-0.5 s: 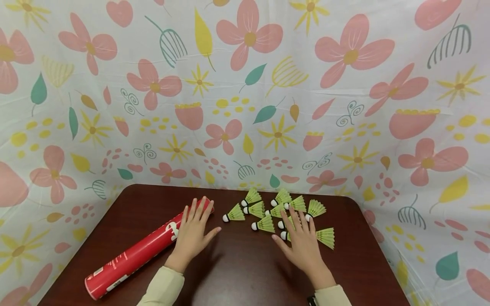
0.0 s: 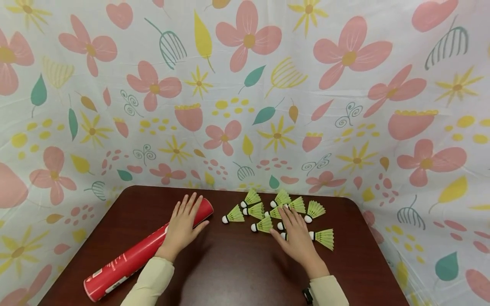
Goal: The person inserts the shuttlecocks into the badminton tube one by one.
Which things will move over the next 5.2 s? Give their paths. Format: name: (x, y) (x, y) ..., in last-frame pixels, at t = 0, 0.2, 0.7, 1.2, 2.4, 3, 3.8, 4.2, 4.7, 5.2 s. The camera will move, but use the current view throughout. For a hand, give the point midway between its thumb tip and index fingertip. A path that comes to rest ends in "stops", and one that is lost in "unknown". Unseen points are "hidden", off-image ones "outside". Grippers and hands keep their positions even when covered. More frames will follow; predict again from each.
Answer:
red badminton tube: (151, 247) (151, 247) (151, 247) (151, 248) (151, 249) (150, 246) (159, 244) (163, 243) (171, 242) (174, 241)
yellow-green shuttlecock: (263, 225) (263, 225) (263, 225) (263, 226) (264, 225) (264, 220) (266, 214) (262, 212) (256, 213) (248, 215)
left hand: (213, 209) (210, 210) (203, 211) (201, 217) (201, 220) (201, 221) (211, 226) (216, 228) (222, 229) (225, 230)
right hand: (283, 219) (281, 218) (278, 218) (277, 225) (279, 228) (281, 223) (282, 218) (280, 217) (273, 217) (264, 220)

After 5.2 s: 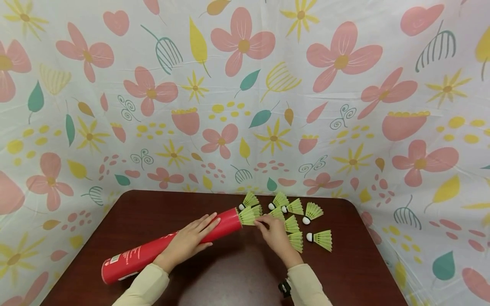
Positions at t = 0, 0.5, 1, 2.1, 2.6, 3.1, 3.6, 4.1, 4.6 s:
right hand: (261, 223) (255, 226) (251, 229) (250, 234) (269, 225) (303, 225) (309, 235) (306, 244) (306, 246)

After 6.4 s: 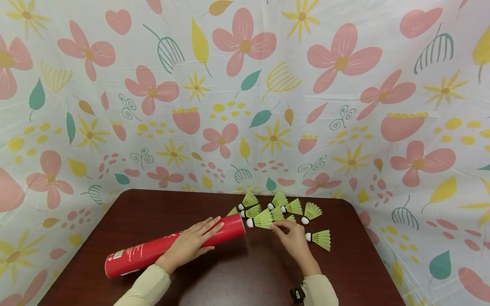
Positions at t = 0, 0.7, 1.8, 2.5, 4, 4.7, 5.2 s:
yellow-green shuttlecock: (261, 220) (252, 221) (250, 225) hidden hidden hidden hidden
right hand: (278, 226) (265, 228) (257, 230) (255, 232) (305, 223) (304, 230) (305, 229)

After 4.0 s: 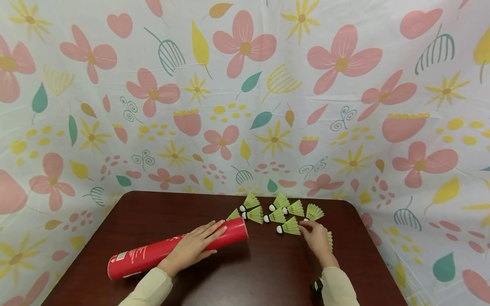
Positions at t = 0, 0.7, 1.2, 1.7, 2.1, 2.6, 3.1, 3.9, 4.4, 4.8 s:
yellow-green shuttlecock: (289, 227) (289, 227) (288, 228) (284, 223) (276, 220) (263, 221) (254, 223) (248, 226) (248, 227) hidden
right hand: (307, 225) (305, 232) (306, 231) (303, 226) (295, 224) (283, 224) (271, 227) (260, 230) (258, 232) (257, 234)

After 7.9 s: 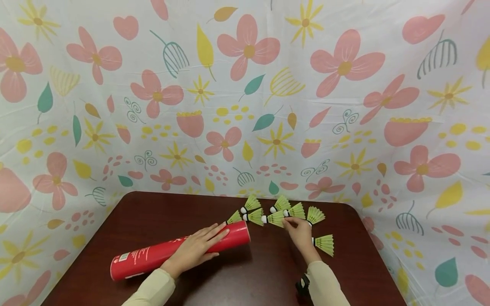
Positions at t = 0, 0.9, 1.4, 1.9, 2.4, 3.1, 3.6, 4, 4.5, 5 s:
yellow-green shuttlecock: (274, 219) (259, 223) (253, 227) (249, 228) (249, 231) hidden hidden hidden hidden hidden
right hand: (290, 220) (275, 225) (267, 229) (260, 231) (258, 233) (254, 236) (257, 238) (263, 230) (272, 223) (269, 224)

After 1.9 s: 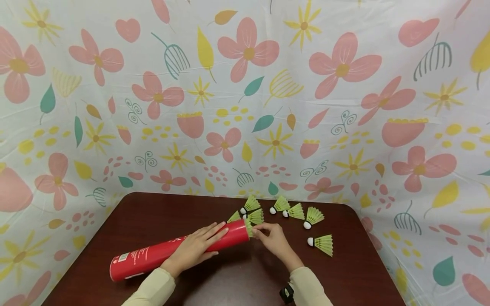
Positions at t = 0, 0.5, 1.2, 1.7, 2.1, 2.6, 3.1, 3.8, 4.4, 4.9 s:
right hand: (259, 231) (258, 233) (253, 236) (257, 238) (263, 230) (271, 223) stops

